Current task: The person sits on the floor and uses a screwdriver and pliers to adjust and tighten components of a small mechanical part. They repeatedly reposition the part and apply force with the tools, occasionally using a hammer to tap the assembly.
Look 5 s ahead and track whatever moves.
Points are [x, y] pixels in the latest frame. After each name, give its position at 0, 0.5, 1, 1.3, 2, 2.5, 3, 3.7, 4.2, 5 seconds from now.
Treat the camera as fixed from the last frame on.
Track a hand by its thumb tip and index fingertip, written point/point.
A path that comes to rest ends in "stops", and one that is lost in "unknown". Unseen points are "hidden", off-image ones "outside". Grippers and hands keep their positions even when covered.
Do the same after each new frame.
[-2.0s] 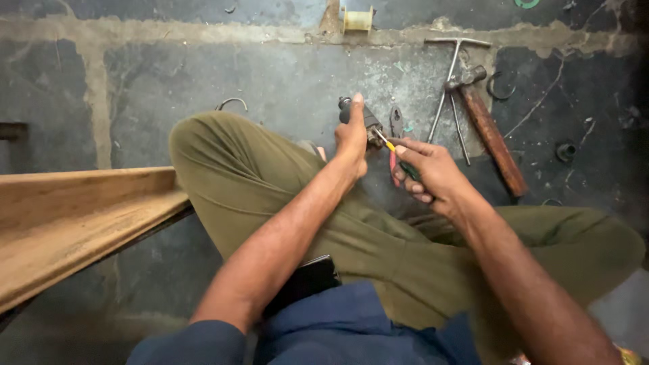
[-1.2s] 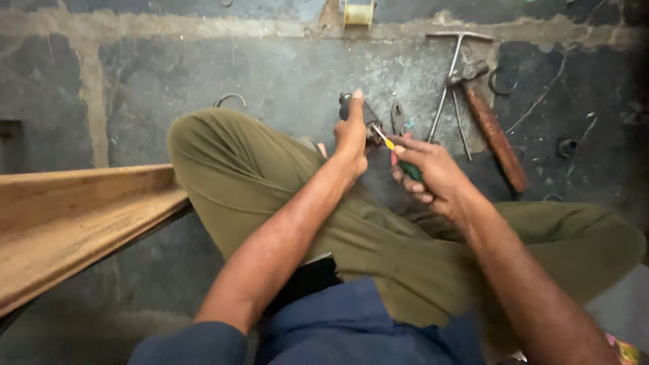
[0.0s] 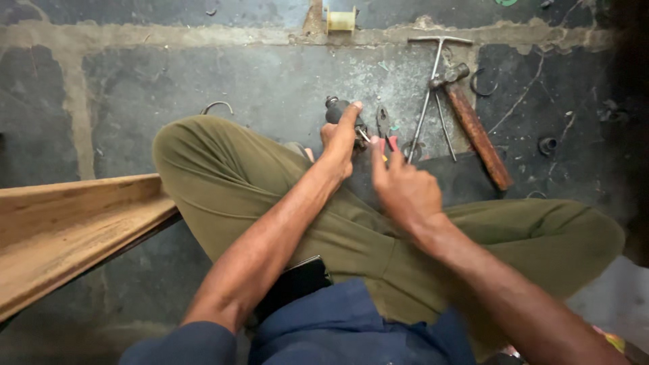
small black cylindrical motor part: [345, 119] [346, 119] [344, 117] [342, 117] [340, 118] [348, 124] [352, 127] [341, 132] [352, 125] [345, 123]
green and yellow screwdriver: [383, 157] [387, 165] [381, 157] [378, 157] [377, 155] [411, 145] [378, 161] [386, 153] [391, 150] [407, 141]
left hand: [358, 105]/[358, 124] [357, 105]/[357, 121] [357, 105]/[358, 123] [353, 102]/[353, 120] [352, 106]/[351, 122] [335, 94]/[353, 115] [338, 98]/[365, 127] [352, 115]/[349, 124] [369, 124]/[365, 134] [350, 102]/[355, 116]
right hand: [390, 174]/[380, 143] [388, 158]/[375, 145] [387, 178]/[378, 143] [372, 167]/[374, 140] [382, 179]/[375, 141] [401, 152]/[410, 149] [380, 169]/[388, 152] [393, 166]/[399, 150] [395, 162]/[403, 148] [412, 151]/[422, 132]

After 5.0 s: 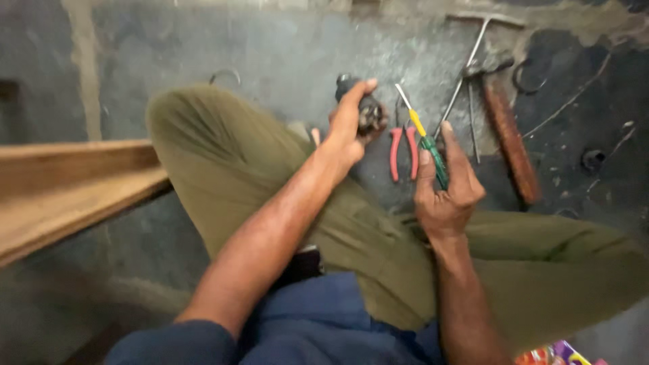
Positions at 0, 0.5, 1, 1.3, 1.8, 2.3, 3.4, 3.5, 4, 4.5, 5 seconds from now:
green and yellow screwdriver: [424, 137] [395, 154] [393, 153] [399, 148] [394, 140] [396, 151] [403, 146] [403, 148] [398, 144] stops
left hand: [370, 83]/[374, 99] [380, 85]/[379, 101] [387, 89]/[383, 103] [387, 90]/[385, 109] [384, 84]/[382, 104] [373, 79]/[378, 98] [379, 83]/[385, 107] [379, 84]/[385, 106] [376, 83]/[381, 104] [377, 86]/[379, 112] [377, 84]/[379, 105]
right hand: [428, 149]/[442, 129] [401, 170]/[402, 151] [396, 178]/[398, 150] [401, 157]/[391, 148] [407, 163]/[399, 132] [401, 161]/[392, 144] [412, 163]/[390, 124] [409, 161]/[387, 122] [403, 145]/[388, 127] [412, 167]/[396, 128] [404, 144]/[389, 124]

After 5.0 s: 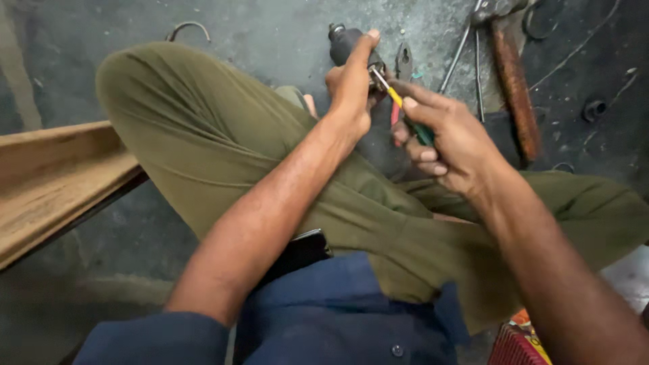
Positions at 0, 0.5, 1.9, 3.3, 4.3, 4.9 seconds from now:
green and yellow screwdriver: [403, 105] [403, 104] [403, 112] [398, 101] [398, 102] [393, 116]
right hand: [410, 106]/[391, 84] [415, 113]/[393, 84] [413, 111]/[391, 94] [401, 105]/[388, 79] [400, 107]/[388, 84] [380, 127]/[388, 87]

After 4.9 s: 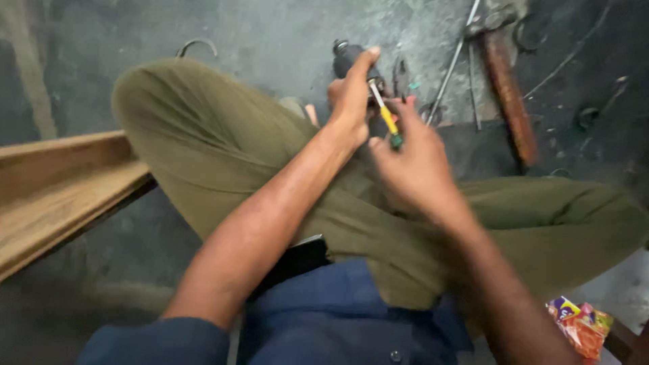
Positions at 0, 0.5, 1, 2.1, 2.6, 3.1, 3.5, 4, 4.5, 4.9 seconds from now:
green and yellow screwdriver: [390, 125] [394, 116] [395, 122] [403, 129] [397, 117] [398, 115] [401, 119] [394, 113] [398, 127] [397, 122]
right hand: [379, 135]/[385, 97] [390, 120]/[381, 94] [387, 122]/[389, 95] [400, 121]/[387, 98] [406, 134]/[393, 97] [400, 123]/[389, 101] [406, 134]/[394, 99] [395, 121]/[382, 99] [393, 126]/[393, 101] [391, 119]/[397, 95]

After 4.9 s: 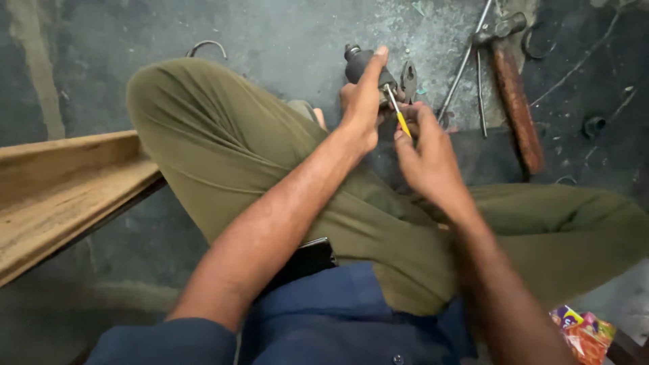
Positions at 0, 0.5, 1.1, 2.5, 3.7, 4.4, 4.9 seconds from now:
green and yellow screwdriver: [405, 127] [431, 91] [414, 88] [405, 127] [410, 131] [416, 119] [421, 127]
right hand: [398, 124]/[404, 100] [393, 92]/[406, 85] [401, 92]/[410, 89] [403, 135]/[404, 110] [410, 144]/[416, 116] [426, 118]/[412, 117] [419, 134]/[415, 107]

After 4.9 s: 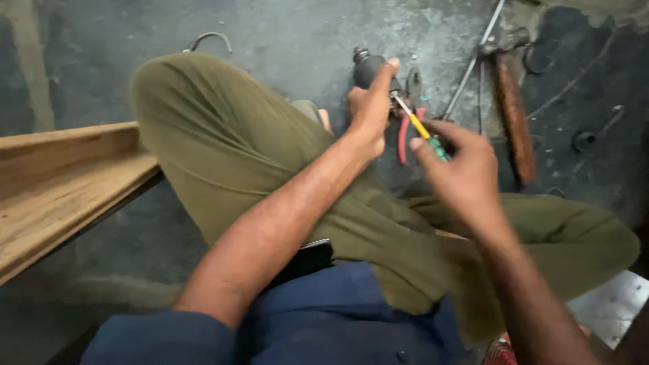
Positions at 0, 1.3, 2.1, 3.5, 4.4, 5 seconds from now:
green and yellow screwdriver: [425, 134] [408, 116] [407, 113] [409, 116] [397, 111] [403, 131]
left hand: [393, 62]/[394, 88] [393, 60]/[397, 85] [393, 60]/[394, 86] [387, 53]/[392, 82] [379, 61]/[386, 94] [370, 58]/[379, 83]
right hand: [422, 141]/[420, 114] [418, 152]/[417, 114] [421, 151]/[415, 110] [410, 137]/[414, 115] [388, 149]/[402, 108] [401, 165]/[406, 134]

